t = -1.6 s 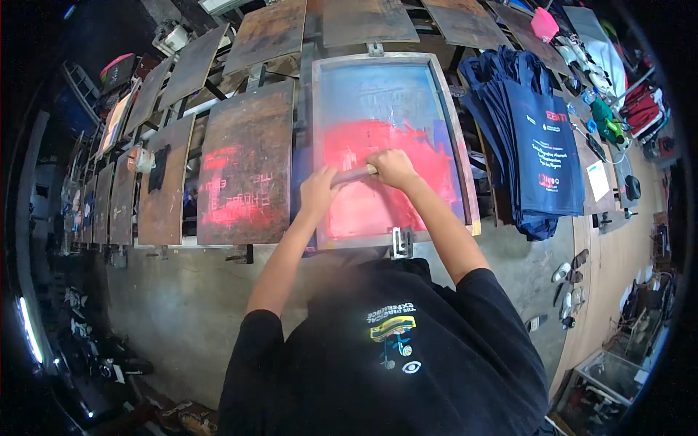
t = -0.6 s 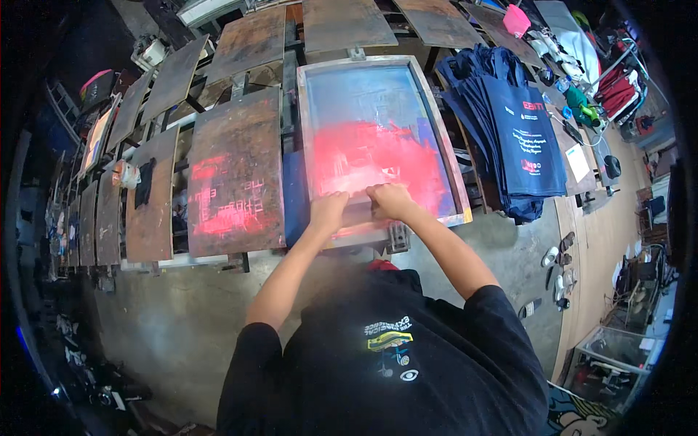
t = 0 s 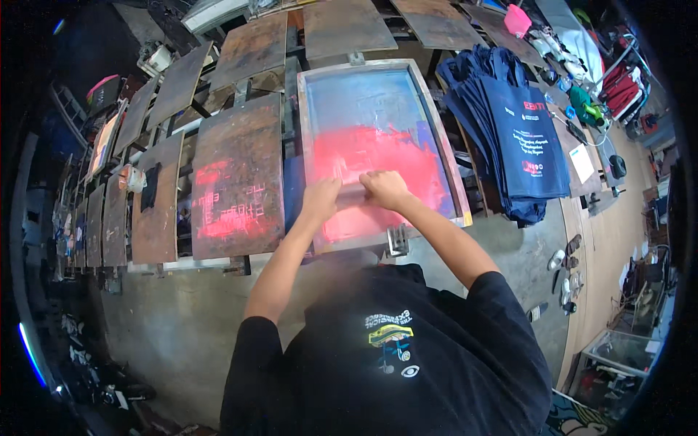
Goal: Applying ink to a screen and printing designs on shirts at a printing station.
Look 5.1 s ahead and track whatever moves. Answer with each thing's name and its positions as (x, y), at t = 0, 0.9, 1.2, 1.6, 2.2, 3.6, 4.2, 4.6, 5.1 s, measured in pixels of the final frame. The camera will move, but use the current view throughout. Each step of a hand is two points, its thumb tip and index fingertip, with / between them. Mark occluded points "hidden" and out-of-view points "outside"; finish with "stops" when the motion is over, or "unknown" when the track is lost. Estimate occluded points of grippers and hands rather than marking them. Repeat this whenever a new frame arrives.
wooden squeegee: (351, 195) (344, 176) (351, 193) (358, 214) (369, 175) (342, 167) (338, 183) (356, 167) (333, 197)
left hand: (345, 204)/(338, 186) (339, 185)/(331, 172) (343, 204)/(335, 187) (344, 222)/(346, 211) (353, 182)/(360, 157) (327, 166)/(329, 152) (338, 195)/(315, 180) (346, 172)/(340, 145) (339, 209)/(313, 203)
right hand: (368, 195)/(370, 184) (359, 174)/(359, 166) (369, 192)/(368, 181) (377, 219)/(368, 203) (377, 193)/(389, 179) (361, 167)/(357, 151) (359, 181)/(340, 167) (369, 175)/(375, 156) (345, 181)/(335, 175)

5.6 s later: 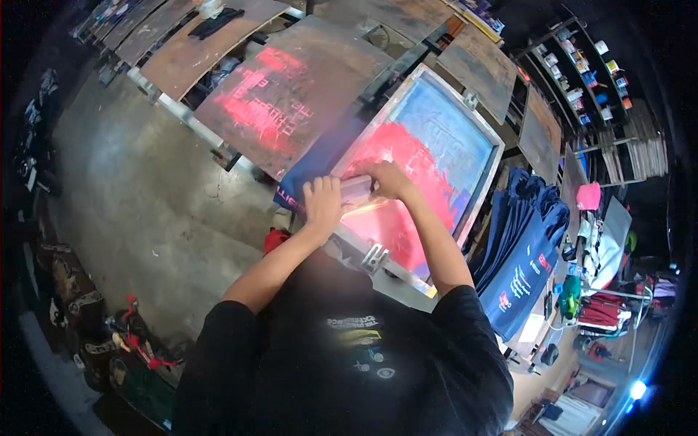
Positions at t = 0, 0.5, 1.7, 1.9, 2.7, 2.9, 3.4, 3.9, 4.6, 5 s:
wooden squeegee: (356, 192) (367, 180) (366, 192) (378, 178) (415, 199) (424, 215) (397, 191) (412, 222) (387, 183) (376, 181)
left hand: (351, 206)/(334, 184) (358, 191)/(351, 167) (352, 196)/(360, 169) (366, 184)/(372, 157) (404, 196)/(422, 179) (412, 209)/(434, 203) (382, 188)/(412, 176) (413, 204)/(437, 214) (377, 186)/(392, 161) (369, 188)/(369, 157)
right hand: (373, 197)/(358, 175) (383, 188)/(386, 172) (375, 207)/(387, 198) (388, 191)/(402, 185) (414, 215)/(426, 213) (414, 235)/(427, 234) (392, 210)/(405, 208) (392, 230)/(408, 229) (394, 193)/(407, 189) (379, 198)/(398, 182)

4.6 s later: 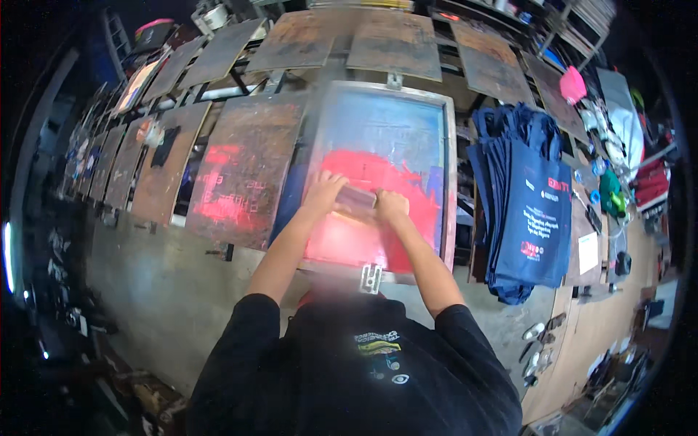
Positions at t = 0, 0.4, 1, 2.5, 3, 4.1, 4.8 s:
wooden squeegee: (356, 203) (341, 208) (344, 225) (363, 238) (332, 209) (316, 205) (315, 208)
left hand: (347, 210)/(348, 182) (338, 217)/(323, 192) (345, 239)/(326, 221) (362, 249)/(344, 232) (325, 214)/(318, 191) (319, 240)/(320, 233) (324, 243)/(325, 234)
right hand: (368, 208)/(380, 196) (354, 220)/(366, 196) (363, 227)/(358, 211) (386, 246)/(377, 225) (348, 227)/(351, 206) (316, 218)/(332, 211) (334, 234)/(344, 230)

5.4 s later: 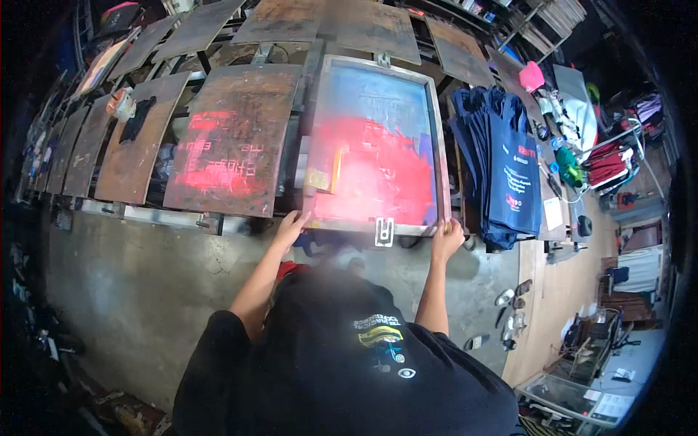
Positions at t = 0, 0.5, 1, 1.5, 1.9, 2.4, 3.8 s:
left hand: (309, 214)/(309, 217) (295, 214)/(297, 216) (290, 213)/(294, 217) (294, 215)/(298, 217) (296, 214)/(300, 214) (302, 220)/(303, 223) (278, 194)/(286, 209)
right hand: (442, 222)/(451, 220) (437, 218)/(447, 204) (437, 219)/(446, 204) (439, 218)/(450, 202) (444, 216)/(455, 201) (449, 217)/(457, 203) (436, 211)/(440, 212)

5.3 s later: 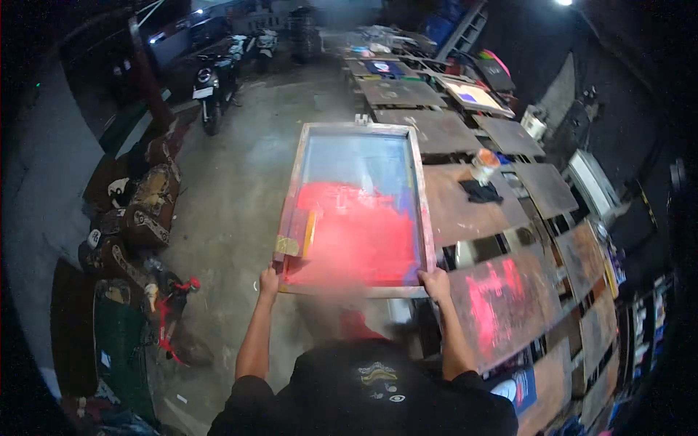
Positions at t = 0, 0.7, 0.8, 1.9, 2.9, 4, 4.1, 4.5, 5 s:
screen printing frame with pink ink: (356, 207) (307, 128) (307, 126) (377, 94) (415, 110) (408, 113) stops
left hand: (269, 266)/(276, 272) (246, 190)/(251, 201) (246, 186)/(252, 196) (320, 107)/(318, 118) (369, 94)/(362, 100) (370, 93)/(368, 101) (368, 96)/(367, 102) (368, 97)/(365, 103) (370, 88)/(371, 91)
right hand: (419, 272)/(427, 278) (369, 167)/(373, 172) (368, 163)/(371, 168) (401, 130)/(405, 136) (398, 133)/(397, 142) (385, 133)/(388, 140) (384, 134)/(388, 140) stops

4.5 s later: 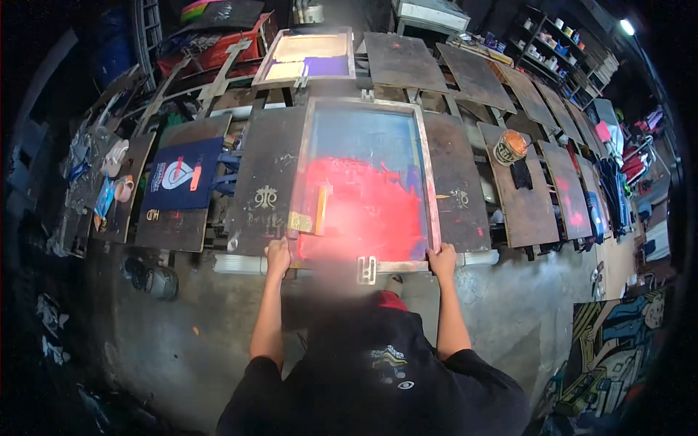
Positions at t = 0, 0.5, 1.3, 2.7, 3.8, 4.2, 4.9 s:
screen printing frame with pink ink: (364, 180) (367, 179) (390, 172) stops
navy tote bag with white APN logo: (595, 216) (595, 216) (595, 216) (595, 216) (597, 218) (607, 215) (619, 212)
left hand: (284, 239)/(287, 247) (277, 230)/(276, 228) outside (580, 262)/(577, 264) (582, 223)/(576, 228) (585, 221)/(584, 221) (604, 220)/(600, 214)
right hand: (428, 250)/(439, 250) (425, 255)/(435, 253) (538, 324)/(541, 319) (585, 278)/(584, 278) (604, 242)/(605, 240) (601, 226)/(600, 225) (601, 218)/(598, 219)

